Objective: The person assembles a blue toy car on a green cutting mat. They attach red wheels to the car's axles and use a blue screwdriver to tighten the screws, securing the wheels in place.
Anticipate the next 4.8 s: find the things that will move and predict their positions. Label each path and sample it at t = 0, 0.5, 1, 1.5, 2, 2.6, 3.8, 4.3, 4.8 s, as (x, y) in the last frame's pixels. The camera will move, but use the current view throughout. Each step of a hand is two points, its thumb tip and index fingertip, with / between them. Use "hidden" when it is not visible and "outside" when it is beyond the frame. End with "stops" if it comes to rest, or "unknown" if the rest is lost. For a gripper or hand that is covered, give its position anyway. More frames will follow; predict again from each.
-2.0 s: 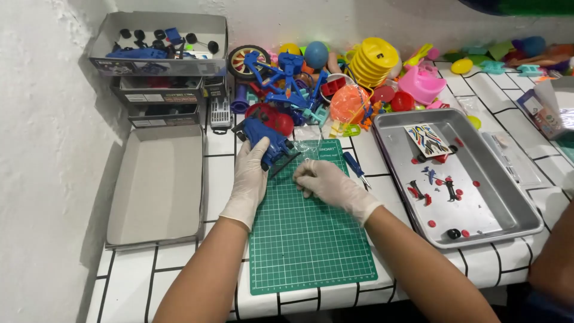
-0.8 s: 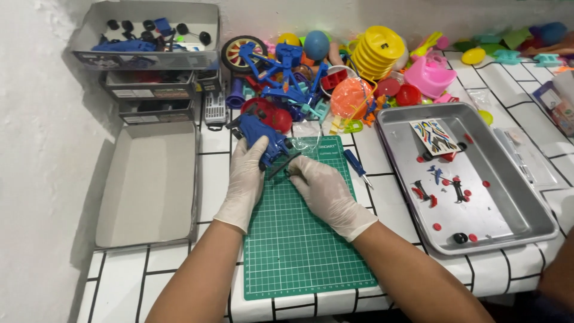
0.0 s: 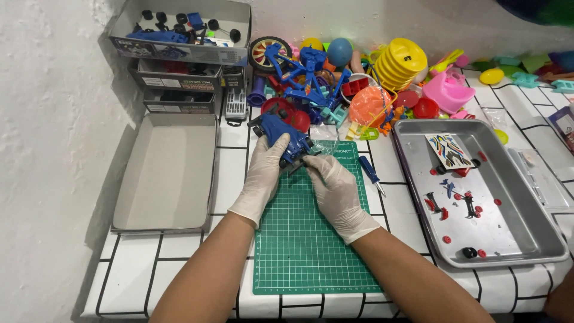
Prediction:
blue toy car: (283, 137) (283, 140) (282, 138) (285, 137) (285, 137) (286, 141) (289, 151) (289, 150) (295, 151)
left hand: (292, 132)/(283, 130) (290, 132)/(283, 132) (291, 134)/(281, 132) (296, 136)/(285, 132) (298, 135)/(287, 131) (298, 132)/(289, 133) (300, 140)/(285, 149) (296, 143)/(294, 156) (300, 143)/(298, 157)

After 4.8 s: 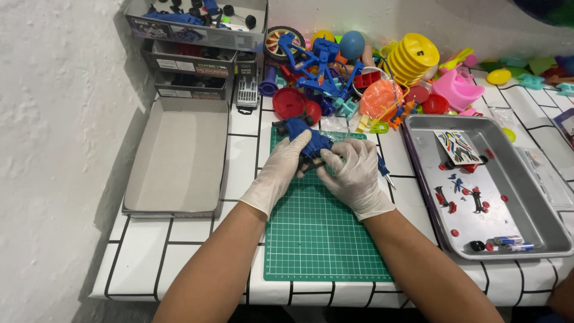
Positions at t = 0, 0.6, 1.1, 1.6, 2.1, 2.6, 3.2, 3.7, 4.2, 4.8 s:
blue toy car: (308, 139) (300, 129) (298, 123) (298, 124) (298, 124) (295, 123) (304, 125) (303, 126) (301, 127) (305, 125)
small blue plastic fin: (457, 184) (457, 184) (457, 184) (457, 184) (457, 184) (457, 184) (458, 181) (456, 159) (345, 136) (351, 139)
left hand: (314, 131)/(309, 147) (310, 123)/(303, 126) (318, 123)/(300, 113) (310, 124)/(296, 117) (311, 124)/(301, 118) (300, 118)/(295, 116) (301, 123)/(303, 114) (301, 123)/(300, 111) (307, 118)/(300, 112) (308, 117)/(302, 112)
right hand: (321, 159)/(323, 152) (350, 151)/(347, 151) (320, 151)/(334, 142) (319, 152)/(328, 143) (320, 150)/(330, 141) (359, 150)/(351, 155) (446, 192)/(458, 190) (459, 171)/(456, 162) (347, 140)/(337, 138) (352, 146)/(345, 143)

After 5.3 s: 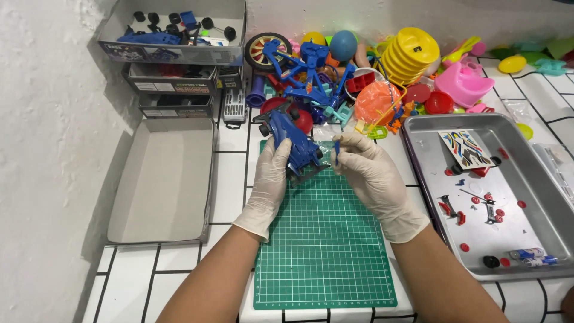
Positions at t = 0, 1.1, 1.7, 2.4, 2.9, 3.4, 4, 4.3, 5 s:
blue toy car: (291, 140) (294, 143) (293, 141) (307, 143) (303, 142) (300, 145) stops
small blue plastic fin: (337, 149) (319, 161) (319, 158) (332, 152) (344, 143) (466, 193) (448, 191) stops
black plastic bracket: (449, 206) (449, 206) (449, 206) (449, 206) (449, 206) (449, 206) (450, 209) (467, 204) (467, 220)
left hand: (292, 134)/(293, 128) (298, 137)/(290, 122) (297, 138)/(288, 119) (314, 149)/(308, 132) (309, 145)/(304, 130) (290, 146)/(286, 130) (291, 147)/(281, 132) (291, 145)/(285, 130) (301, 149)/(302, 131)
right hand: (336, 157)/(336, 140) (322, 167)/(318, 156) (324, 164)/(321, 156) (331, 159)/(332, 148) (342, 151)/(344, 138) (475, 199)/(472, 200) (457, 220)/(454, 212) (472, 211)/(469, 210) (482, 227)/(475, 217)

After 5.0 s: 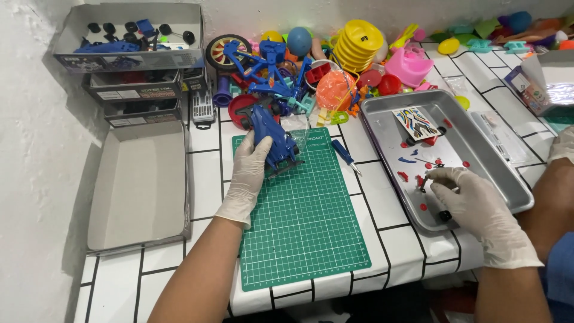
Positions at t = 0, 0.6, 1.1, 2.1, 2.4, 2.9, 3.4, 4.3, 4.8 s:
blue toy car: (271, 136) (273, 136) (271, 139) (277, 141) (281, 143) (287, 153) (291, 158) stops
small red wheel: (428, 165) (428, 165) (428, 165) hidden hidden (315, 121) (318, 126) stops
left hand: (270, 136)/(270, 121) (273, 139)/(273, 123) (279, 133)/(275, 125) (276, 140)/(277, 127) (278, 141)/(281, 127) (303, 154)/(300, 138) (304, 162)/(304, 142) stops
right hand: (435, 186)/(430, 179) (333, 233)/(327, 217) (441, 177)/(437, 170) (439, 166)/(432, 170) (395, 136)/(392, 126) (313, 126)/(315, 111) (318, 130)/(321, 117) (314, 128)/(316, 117) (314, 127)/(316, 117)

